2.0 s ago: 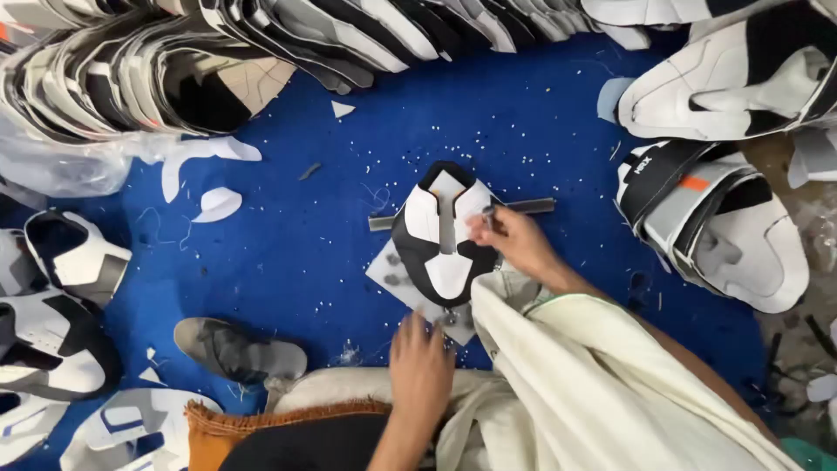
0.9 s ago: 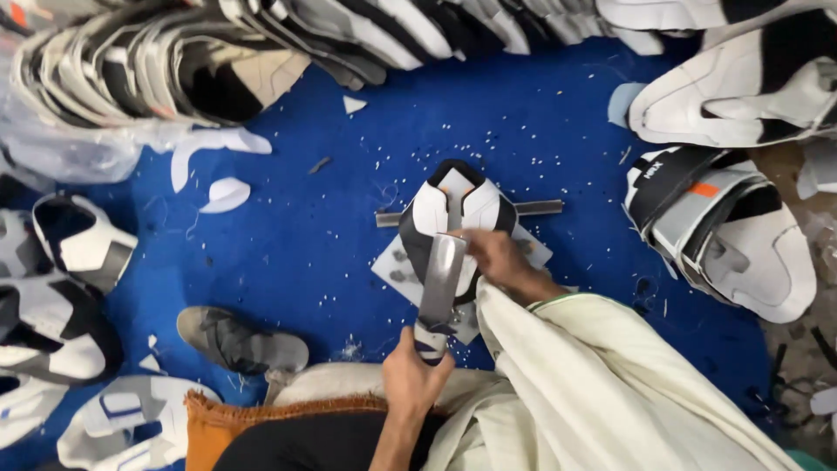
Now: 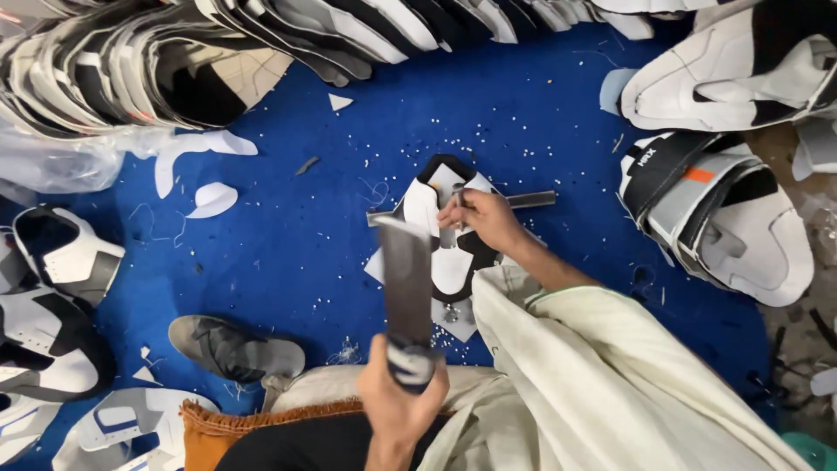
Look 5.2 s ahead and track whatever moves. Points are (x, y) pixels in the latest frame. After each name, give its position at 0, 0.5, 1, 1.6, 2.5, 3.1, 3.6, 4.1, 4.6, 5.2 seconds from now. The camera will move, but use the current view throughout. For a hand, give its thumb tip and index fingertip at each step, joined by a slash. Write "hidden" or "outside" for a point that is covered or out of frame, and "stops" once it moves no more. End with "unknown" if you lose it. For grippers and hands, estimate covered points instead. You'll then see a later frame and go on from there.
flat metal striking bar with taped handle: (408, 301) (424, 291) (424, 275) (425, 272) (383, 298) (410, 288) (337, 455) (336, 340) (371, 303) (341, 321)
small metal hole punch: (460, 205) (466, 194) (469, 186) (463, 189) (449, 184) (436, 200) (425, 212) (428, 192) (432, 185) (430, 181)
left hand: (443, 356)/(412, 349) (446, 346)/(418, 334) (440, 334)/(416, 322) (443, 322)/(418, 316) (418, 351)/(392, 346) (421, 340)/(396, 339) (403, 421)/(356, 404) (411, 362)/(376, 354) (421, 346)/(388, 342) (389, 339)/(355, 336)
right hand: (454, 211)/(446, 214) (458, 193)/(449, 195) (465, 185)/(456, 194) (458, 192)/(453, 197) (441, 195)/(436, 196) (429, 246)/(410, 231) (427, 219)/(414, 217) (424, 203)/(418, 203) (425, 195)/(418, 192) (424, 190)/(417, 189)

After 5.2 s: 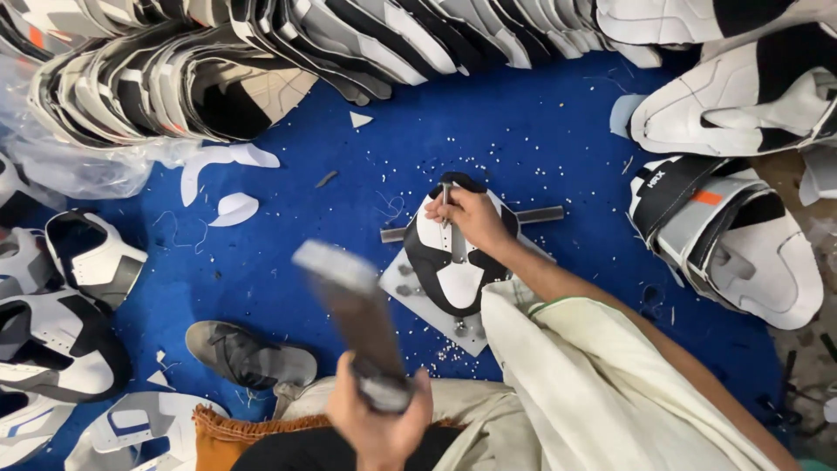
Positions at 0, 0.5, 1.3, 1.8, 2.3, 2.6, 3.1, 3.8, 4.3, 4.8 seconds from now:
flat metal striking bar with taped handle: (358, 324) (401, 291) (407, 365) (418, 363) stops
small metal hole punch: (446, 200) (450, 186) (538, 176) (512, 206) (611, 230) (711, 255) (519, 211) (556, 253) (574, 272) (588, 235)
black and white shoe upper: (456, 246) (456, 246) (456, 246) (461, 224) hidden hidden hidden hidden hidden hidden
black and white shoe upper: (723, 238) (723, 238) (723, 238) (723, 238) (734, 240) (735, 220) (444, 228) (461, 239) (468, 236) (474, 236)
left hand: (402, 346)/(370, 342) (432, 345)/(407, 340) (417, 412)/(379, 392) (430, 237)/(394, 223) (287, 319)/(292, 312) (381, 296)/(381, 280) (402, 213)/(393, 198) (453, 323)/(462, 294) (429, 264)/(405, 237) (432, 263)/(412, 231)
right hand: (440, 208)/(433, 208) (443, 189)/(436, 191) (529, 173)/(516, 174) (511, 213)/(505, 198) (720, 240)/(737, 237) (663, 249)/(687, 246) (489, 236)/(497, 187) (501, 300)/(492, 274) (571, 272)/(559, 252) (577, 237)/(565, 238)

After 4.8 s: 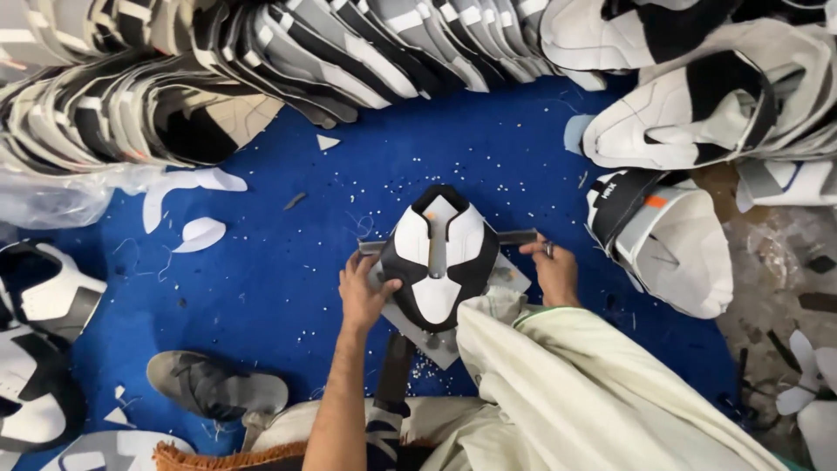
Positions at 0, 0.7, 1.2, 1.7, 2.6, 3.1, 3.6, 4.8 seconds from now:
flat metal striking bar with taped handle: (391, 390) (395, 385) (375, 395) (415, 341) (416, 313) (428, 307) (433, 291) (360, 423)
small metal hole punch: (547, 249) (443, 253) (438, 255) (441, 279) (444, 246) hidden hidden (442, 217)
left hand: (400, 286)/(378, 256) (406, 442)/(370, 389) (390, 469)/(351, 412) (429, 383)/(403, 367) (429, 373)/(405, 359) (434, 367)/(410, 351) (433, 351)/(408, 342) (430, 355)/(401, 351)
right hand: (537, 251)/(525, 253) (439, 257)/(437, 257) (439, 266)/(431, 254) (443, 281)/(429, 266) (445, 253)/(436, 247) (446, 253)/(433, 246) (445, 245)/(435, 235) (445, 222)/(435, 213)

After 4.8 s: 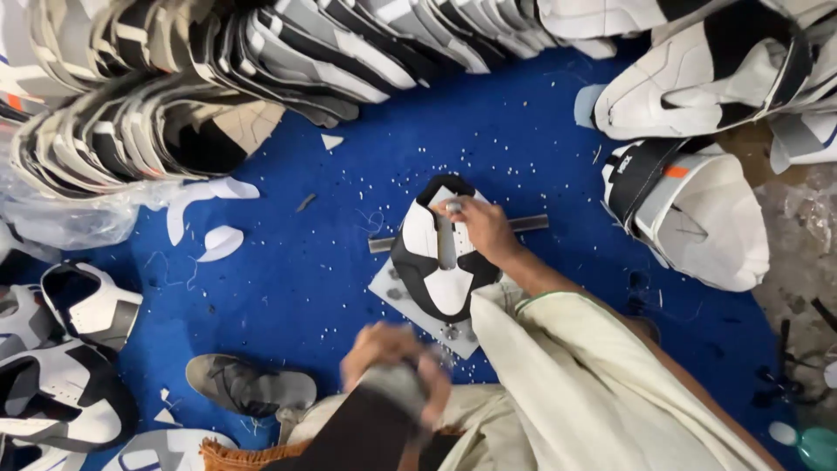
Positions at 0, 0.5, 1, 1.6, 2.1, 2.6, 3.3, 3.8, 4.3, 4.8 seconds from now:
flat metal striking bar with taped handle: (366, 425) (385, 320) (359, 470) (335, 374) (395, 323) (409, 306) (364, 311) (397, 306) (405, 302) (407, 373)
small metal hole punch: (454, 208) (444, 207) (424, 253) (430, 230) (438, 233) (430, 245) (433, 202) (448, 200) (422, 226) (551, 205)
left hand: (437, 355)/(407, 352) (423, 374)/(399, 371) (414, 414)/(388, 413) (411, 411)/(376, 406) (432, 373)/(405, 364) (430, 359)/(406, 350) (419, 364)/(387, 359) (429, 351)/(402, 343) (423, 337)/(390, 323) (402, 416)/(373, 383)
right hand: (457, 213)/(446, 205) (444, 212)/(440, 215) (429, 257)/(415, 254) (425, 239)/(421, 239) (432, 240)/(424, 237) (433, 243)/(421, 237) (428, 210)/(421, 210) (433, 207)/(429, 209) (424, 228)/(417, 213) (550, 203)/(542, 201)

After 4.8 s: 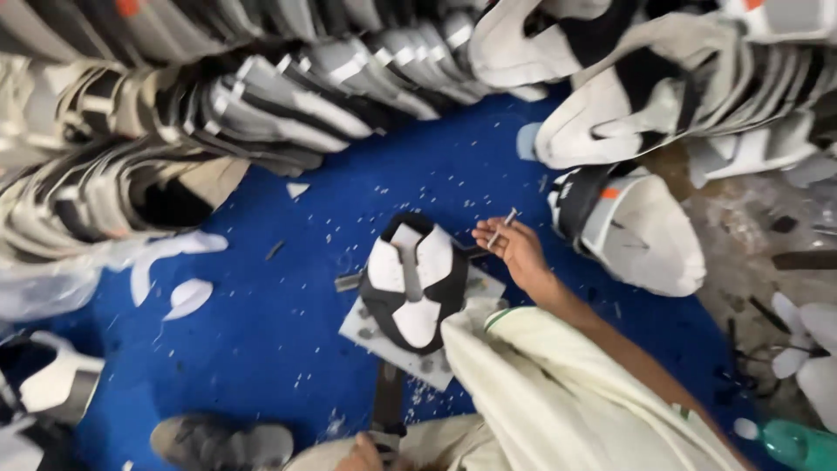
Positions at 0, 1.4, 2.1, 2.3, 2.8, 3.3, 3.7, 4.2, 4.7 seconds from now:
flat metal striking bar with taped handle: (386, 408) (378, 406) (378, 406) (378, 406) (379, 429) outside (365, 358) (397, 334) (404, 325)
small metal hole punch: (501, 228) (458, 233) (446, 262) (444, 268) (420, 278) (421, 303) (417, 260) hidden hidden
black and white shoe upper: (621, 111) (397, 283) (399, 288) (394, 280) stops
left hand: (385, 455)/(353, 424) (358, 290)/(354, 266) (423, 362)/(425, 335) (430, 383)/(412, 349) outside/(360, 441) (420, 422)/(389, 410) (411, 412)/(386, 406) (420, 393)/(392, 378) (419, 386)/(392, 376)
right hand: (500, 226)/(492, 225) (437, 256)/(431, 210) (456, 320)/(441, 302) (437, 285)/(431, 281) (415, 281)/(414, 282) (419, 305)/(405, 293) (415, 266)/(414, 270) (420, 283)/(410, 278) (416, 277)/(408, 271)

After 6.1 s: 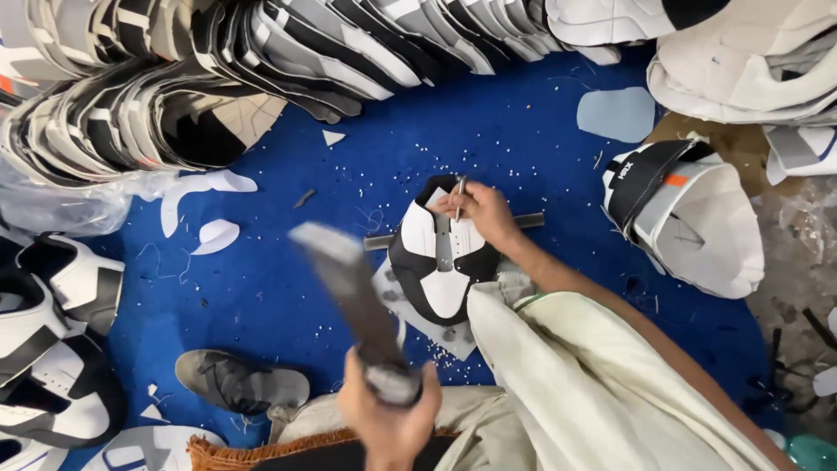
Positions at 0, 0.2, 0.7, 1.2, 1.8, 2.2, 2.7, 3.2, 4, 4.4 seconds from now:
flat metal striking bar with taped handle: (360, 311) (380, 425) (350, 347) (419, 311) (408, 306) (387, 385) (384, 383) (334, 450) (409, 273) hidden
small metal hole punch: (460, 196) (457, 207) (424, 237) (424, 239) (422, 241) (422, 242) (427, 231) (428, 210) (511, 197) (552, 191)
left hand: (428, 368)/(385, 351) (433, 350)/(406, 341) (411, 394)/(378, 385) (432, 372)/(404, 359) (423, 360)/(399, 351) (411, 361)/(387, 362) (411, 355)/(384, 358) (404, 380)/(368, 372) (422, 340)/(393, 329) unknown
right hand: (457, 194)/(452, 199) (450, 215)/(449, 211) (426, 237)/(423, 238) (434, 262)/(420, 253) (430, 256)/(423, 251) (425, 247)/(415, 241) (426, 237)/(416, 228) (423, 222)/(418, 218) (424, 222)/(419, 208) (549, 201)/(537, 196)

